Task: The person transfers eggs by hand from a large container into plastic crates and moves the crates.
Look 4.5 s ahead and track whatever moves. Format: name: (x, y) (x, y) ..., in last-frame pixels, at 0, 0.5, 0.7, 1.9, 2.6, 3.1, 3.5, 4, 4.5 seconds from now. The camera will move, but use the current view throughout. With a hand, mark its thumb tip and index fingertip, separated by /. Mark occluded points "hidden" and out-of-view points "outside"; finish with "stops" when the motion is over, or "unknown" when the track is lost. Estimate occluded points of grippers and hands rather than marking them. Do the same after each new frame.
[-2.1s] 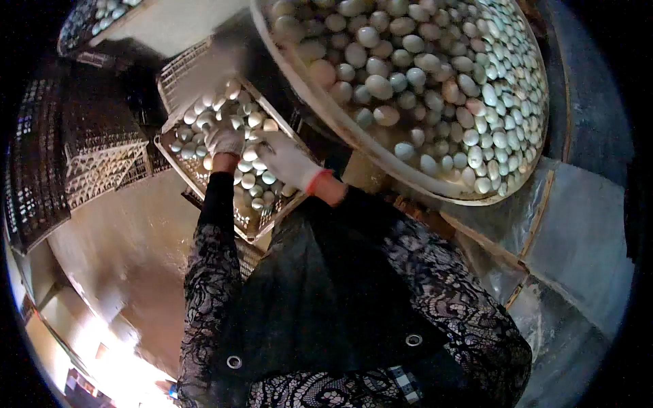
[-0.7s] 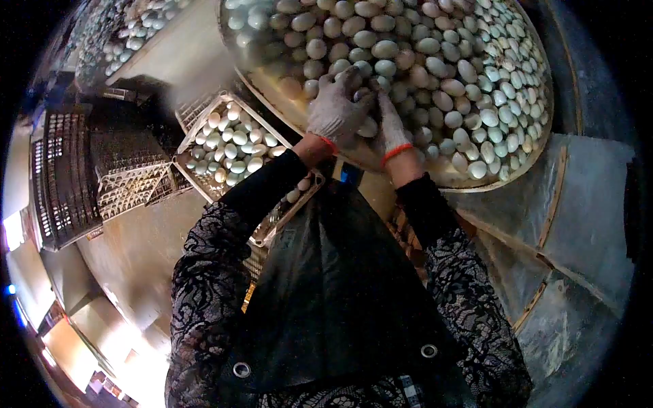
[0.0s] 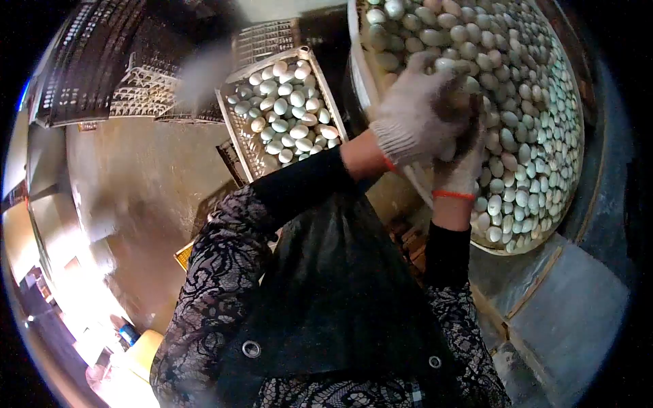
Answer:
handful of duck eggs: (454, 87) (350, 88) (346, 93) (305, 105) hidden hidden hidden hidden hidden
left hand: (462, 108)/(459, 68) (342, 93)/(345, 84) (347, 94)/(349, 83) (308, 108)/(304, 92) (316, 119)/(317, 102) (444, 161)/(465, 134) (433, 169)/(442, 156) (440, 177)/(444, 163) (466, 176)/(472, 161)
right hand: (478, 106)/(452, 89) (331, 93)/(341, 84) (330, 95)/(339, 85) (308, 120)/(313, 103) (315, 153)/(314, 135) (471, 197)/(474, 183) (457, 161)/(454, 151) (448, 163)/(443, 144) (452, 163)/(452, 144)

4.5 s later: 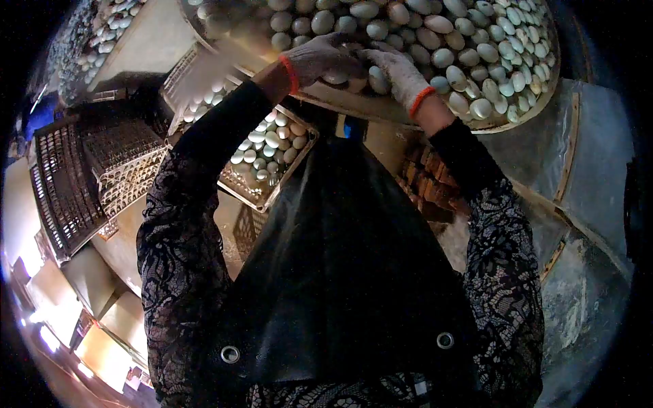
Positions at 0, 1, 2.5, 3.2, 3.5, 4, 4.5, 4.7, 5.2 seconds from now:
handful of duck eggs: (360, 71) (245, 165) hidden hidden hidden hidden hidden hidden hidden
handful of duck eggs: hidden hidden (362, 68) (364, 66) (363, 57) (361, 57) (366, 51) (365, 49) (240, 118)
left hand: (357, 68)/(371, 47) (249, 172)/(235, 158) (352, 79)/(356, 45) (362, 60)/(362, 46) (359, 55)/(362, 40) (355, 63)/(358, 38) (352, 50)/(362, 40) (341, 47)/(353, 29) (219, 128)/(224, 91)
right hand: (368, 65)/(356, 46) (245, 162)/(243, 151) (375, 67)/(369, 55) (371, 48)/(364, 49) (376, 38)/(359, 43) (382, 38)/(373, 41) (383, 36)/(374, 39) (381, 35)/(368, 39) (262, 114)/(261, 85)

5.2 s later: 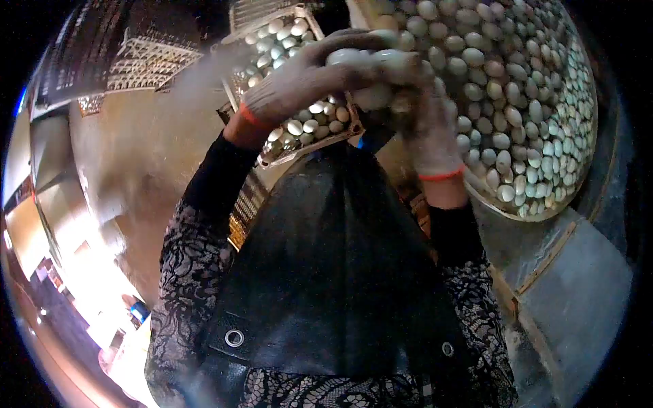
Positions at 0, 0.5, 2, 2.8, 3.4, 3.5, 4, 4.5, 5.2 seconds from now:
handful of duck eggs: (377, 78) (314, 120) hidden hidden hidden hidden hidden hidden hidden
handful of duck eggs: hidden hidden (443, 113) (460, 109) (374, 21) (303, 31) (266, 78) hidden hidden
left hand: (366, 71)/(376, 45) (313, 123)/(312, 106) (435, 121)/(454, 91) (457, 116)/(463, 84) (366, 39)/outside (308, 54)/(302, 7) (273, 87)/(263, 68) (254, 76)/(255, 68) (260, 59)/(257, 42)
right hand: (406, 92)/(405, 68) (320, 109)/(318, 109) (453, 105)/(444, 102) (482, 94)/(465, 87) (416, 8)/(387, 5) (326, 14)/(305, 16) (266, 78)/(264, 72) (266, 45)/(274, 38) (292, 34)/(293, 15)

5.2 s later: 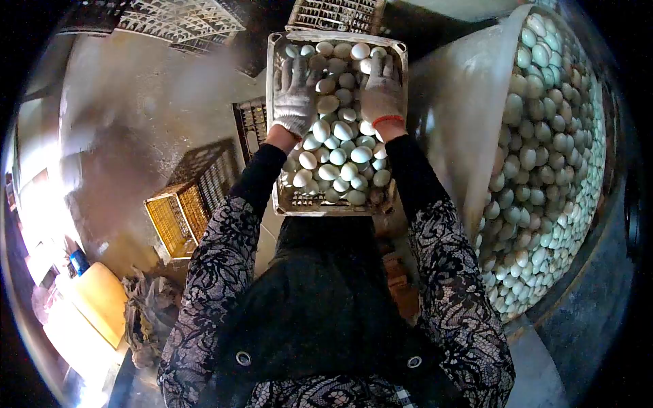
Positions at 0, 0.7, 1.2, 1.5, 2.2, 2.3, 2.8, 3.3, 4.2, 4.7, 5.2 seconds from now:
handful of duck eggs: hidden hidden hidden hidden (488, 215) (488, 217) (512, 250) (369, 231) hidden hidden hidden
left hand: (315, 91)/(318, 65) (328, 101)/(336, 82) (450, 202)/(473, 195) (463, 226)/(481, 208) (476, 218)/(500, 202) (483, 232)/(500, 211) (512, 244)/(527, 225) (368, 238)/(367, 211) (302, 172)/(301, 147) (286, 154)/(286, 136) (325, 199)/(329, 178)
right hand: (367, 75)/(378, 51) (373, 96)/(391, 56) (470, 269)/(483, 258) (469, 239)/(478, 222) (496, 219)/(486, 202) (495, 214)/(487, 197) (514, 261)/(509, 239) (387, 226)/(371, 210) (324, 194)/(331, 176) (363, 174)/(372, 157) (363, 189)/(365, 173)

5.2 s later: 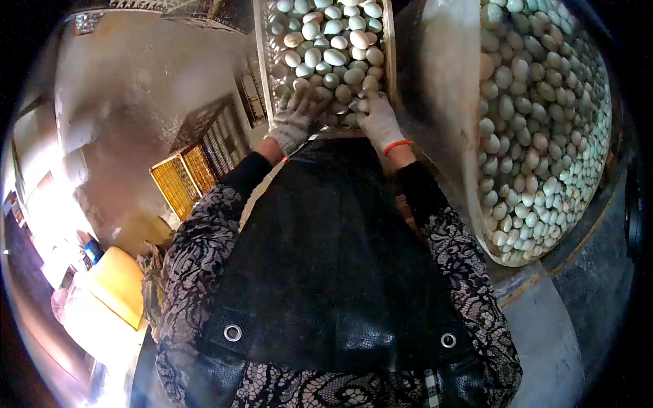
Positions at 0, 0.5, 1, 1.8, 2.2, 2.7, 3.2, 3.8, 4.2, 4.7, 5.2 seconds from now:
handful of duck eggs: hidden hidden hidden (505, 159) (532, 159) (540, 160) (327, 57) hidden hidden hidden hidden
left hand: (317, 120)/(322, 97) (338, 105)/(343, 79) (416, 119)/(440, 98) (504, 167)/(512, 144) (519, 179)/(533, 141) (523, 191)/(541, 148) (345, 69)/(323, 38) (281, 53)/(275, 44) (273, 30)/(269, 20) (275, 17)/(269, 5) (302, 59)/(299, 37)
right hand: (359, 112)/(362, 97) (365, 92)/(369, 73) (453, 142)/(465, 122) (523, 155)/(507, 142) (545, 156)/(528, 140) (553, 158)/(538, 141) (318, 42)/(329, 33) (307, 47)/(312, 32) (314, 24)/(314, 4) (285, 17)/outside (325, 36)/(325, 16)

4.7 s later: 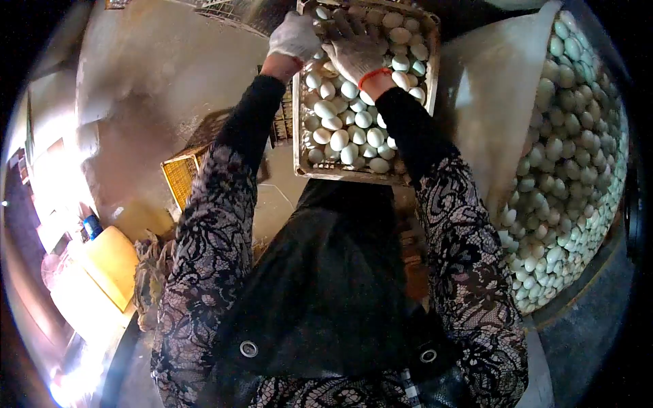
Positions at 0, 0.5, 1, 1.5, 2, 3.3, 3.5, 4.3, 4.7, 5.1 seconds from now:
white plastic egg crate: (364, 90) (364, 90) (364, 90) (364, 90) (364, 90) (364, 90) (364, 90) (366, 87) (356, 87) (338, 91)
left hand: (317, 41)/(312, 26) (339, 94)/(340, 70) (327, 108)/(336, 91) (337, 157)/(345, 142) (412, 139)/(429, 133) (364, 106)/(369, 80) (362, 107)/(366, 79) (376, 12)/(378, 1) (369, 15)/(366, 8) (317, 15)/(309, 12)
right hand: (327, 44)/(324, 23) (368, 76)/(372, 54) (349, 163)/(334, 146) (370, 175)/(366, 156) (401, 171)/(408, 156) (380, 49)/(391, 28) (373, 46)/(379, 26) (378, 193)/(370, 192) (354, 181)/(353, 179) (392, 187)/(389, 180)

